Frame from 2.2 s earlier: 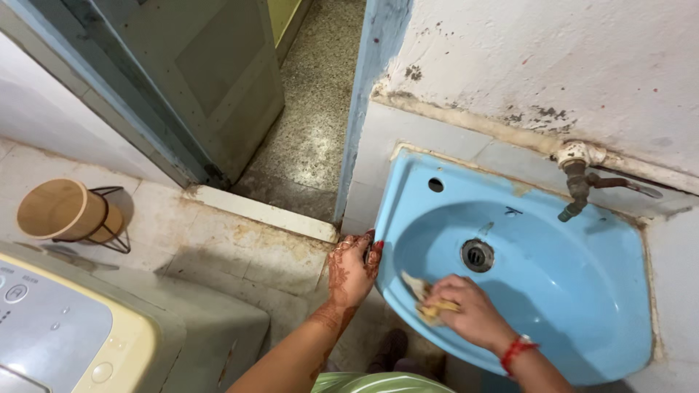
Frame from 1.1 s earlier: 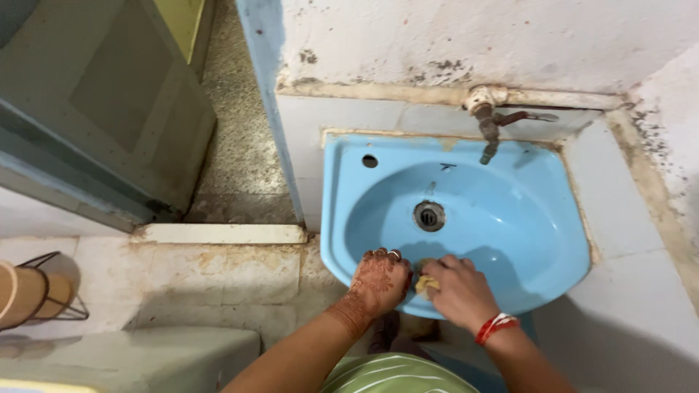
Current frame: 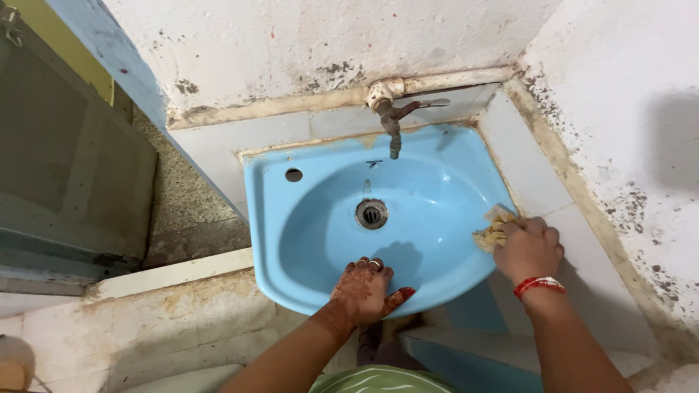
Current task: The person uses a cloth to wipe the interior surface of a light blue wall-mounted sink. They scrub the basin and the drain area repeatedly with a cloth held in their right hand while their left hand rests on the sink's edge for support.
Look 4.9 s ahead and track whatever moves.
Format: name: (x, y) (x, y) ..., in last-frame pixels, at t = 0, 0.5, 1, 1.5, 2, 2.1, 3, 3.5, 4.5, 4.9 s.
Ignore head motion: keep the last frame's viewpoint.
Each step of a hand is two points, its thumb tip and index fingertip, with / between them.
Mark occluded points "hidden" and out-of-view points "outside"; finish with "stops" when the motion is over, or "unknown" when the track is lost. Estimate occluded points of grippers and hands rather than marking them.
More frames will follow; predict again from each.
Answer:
yellowish beige cleaning cloth: (495, 230) (480, 242) (456, 158) (441, 157) (475, 187) (473, 194) (425, 203) (382, 219) (347, 203) (365, 196)
left hand: (410, 292)/(387, 280) (425, 296)/(391, 286) (434, 280)/(407, 269) (422, 258)/(404, 248) (393, 272)/(383, 257) (380, 269)/(373, 254) (277, 242)/(286, 204) (279, 242)/(288, 209) stops
right hand: (497, 249)/(502, 230) (482, 257)/(487, 238) (470, 181)/(458, 155) (453, 174)/(449, 148) (479, 213)/(478, 187) (477, 224)/(475, 202) (431, 222)/(428, 199) (379, 235)/(382, 217) (346, 220)/(343, 201) (364, 205)/(376, 184)

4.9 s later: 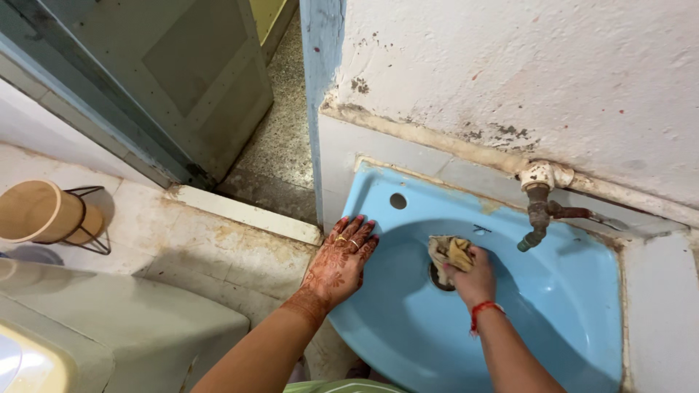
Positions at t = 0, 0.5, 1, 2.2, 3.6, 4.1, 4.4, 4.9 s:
yellowish beige cleaning cloth: (451, 254) (411, 275) (451, 278) (404, 273) (273, 264) (244, 285) (279, 278) (326, 280)
left hand: (357, 267)/(377, 234) (355, 264)/(377, 235) (354, 265)/(375, 234) (343, 260)/(360, 231) (265, 300)/(240, 272) (238, 305)/(205, 268) (271, 306)/(253, 271) (260, 244)/(278, 245)
right hand: (447, 263)/(469, 248) (423, 284)/(425, 263) (444, 298)/(461, 279) (412, 288)/(410, 264) (288, 271)/(282, 265) (261, 289)/(258, 294) (286, 268)/(286, 263) (379, 265)/(351, 249)

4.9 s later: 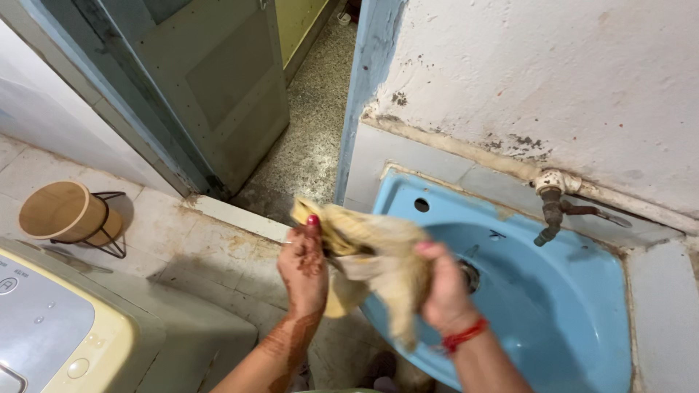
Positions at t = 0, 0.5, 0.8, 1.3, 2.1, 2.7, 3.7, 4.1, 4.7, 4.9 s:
yellowish beige cleaning cloth: (371, 262) (503, 291) (470, 302) (459, 285) (490, 266) (408, 266) (430, 304) (511, 317) (539, 334) (556, 339)
left hand: (312, 228)/(326, 232) (368, 227)/(367, 237) (382, 256)/(385, 243) (384, 265)/(387, 224) (392, 271)/(401, 231) (394, 268)/(406, 231) (393, 265)/(405, 233) stops
right hand: (422, 247)/(394, 235) (549, 252)/(532, 244) (477, 298)/(475, 287) (417, 300)/(433, 278) (501, 305)/(484, 279) (395, 290)/(397, 264) (430, 322)/(427, 312) (493, 331)/(493, 330) (550, 356)/(543, 348) (552, 364)/(555, 350)

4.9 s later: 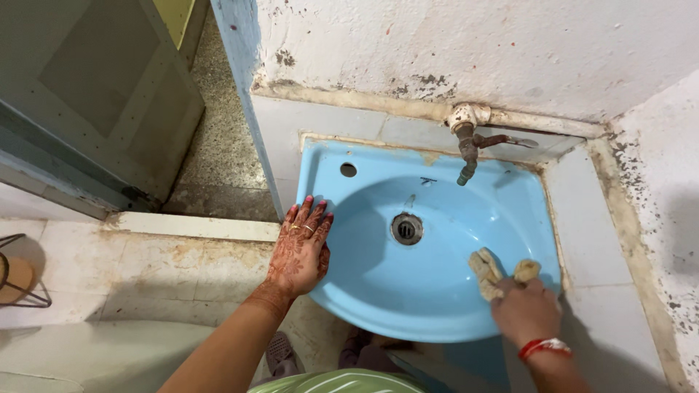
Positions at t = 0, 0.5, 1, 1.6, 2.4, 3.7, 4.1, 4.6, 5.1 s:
yellowish beige cleaning cloth: (498, 274) (391, 296) (453, 308) (315, 270) (394, 271) (388, 219) (345, 235) (403, 237) (429, 247)
left hand: (323, 246)/(330, 212) (324, 258)/(332, 221) (326, 249)/(331, 217) (283, 240)/(286, 223) (328, 245)/(317, 208) (325, 251)/(322, 209) stops
right hand: (497, 298)/(499, 284) (410, 330)/(404, 310) (467, 344)/(463, 326) (314, 291)/(321, 284) (392, 285)/(386, 273) (385, 218)/(384, 213) (359, 259)/(346, 248) (425, 250)/(409, 246) (418, 269)/(421, 256)

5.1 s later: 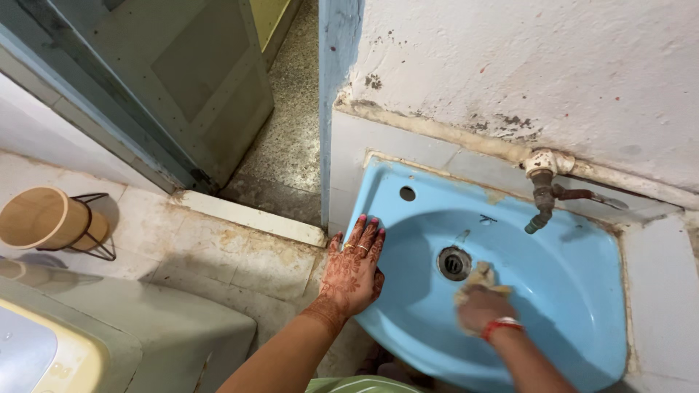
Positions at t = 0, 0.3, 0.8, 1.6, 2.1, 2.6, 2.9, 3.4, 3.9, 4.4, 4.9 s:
yellowish beige cleaning cloth: (481, 284) (397, 267) (492, 297) (508, 294) (399, 279) (505, 276) (400, 259) (442, 243) (512, 272) (399, 275) (505, 307)
left hand: (376, 274)/(379, 229) (382, 271)/(381, 228) (382, 272)/(380, 229) (395, 269)/(386, 227) (394, 271)/(386, 228) (388, 269)/(389, 226) (386, 275)/(386, 228) (383, 272)/(384, 230) (379, 273)/(380, 230) (387, 267)/(379, 229) (390, 269)/(379, 231)
right hand: (466, 305)/(469, 291) (399, 303)/(405, 293) (496, 319)/(498, 314) (519, 317)/(517, 305) (397, 302)/(401, 290) (500, 296)/(504, 282) (409, 299)/(404, 284) (463, 265)/(445, 251) (518, 302)/(516, 288) (408, 301)/(406, 277) (524, 326)/(521, 323)

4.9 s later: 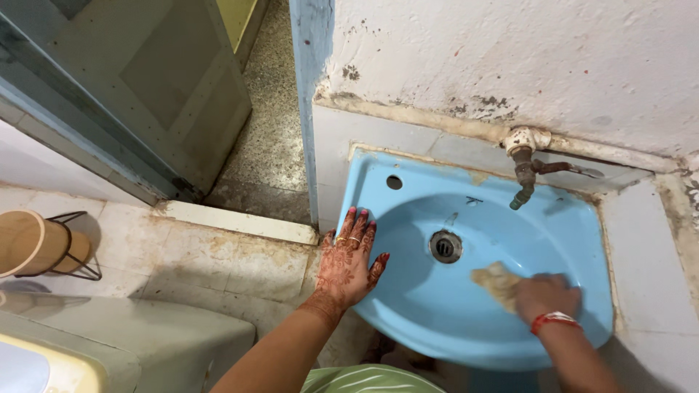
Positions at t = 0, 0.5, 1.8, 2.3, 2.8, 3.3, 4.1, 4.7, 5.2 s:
yellowish beige cleaning cloth: (498, 283) (419, 293) (389, 249) (439, 228) (499, 252) (390, 285) (513, 235) (434, 215) (407, 292)
left hand: (385, 256)/(370, 220) (376, 250)/(372, 219) (375, 255)/(377, 219) (373, 250)/(376, 218) (371, 251)/(372, 222) (372, 246)/(366, 214) (392, 251)/(372, 207) (388, 249)/(371, 209) (394, 253)/(381, 211)
right hand: (517, 299)/(514, 296) (418, 301)/(418, 293) (408, 286)/(397, 280) (461, 246)/(450, 240) (496, 284)/(498, 278) (384, 266)/(384, 264) (544, 232)/(536, 215) (425, 217)/(427, 203) (432, 304)/(404, 294)

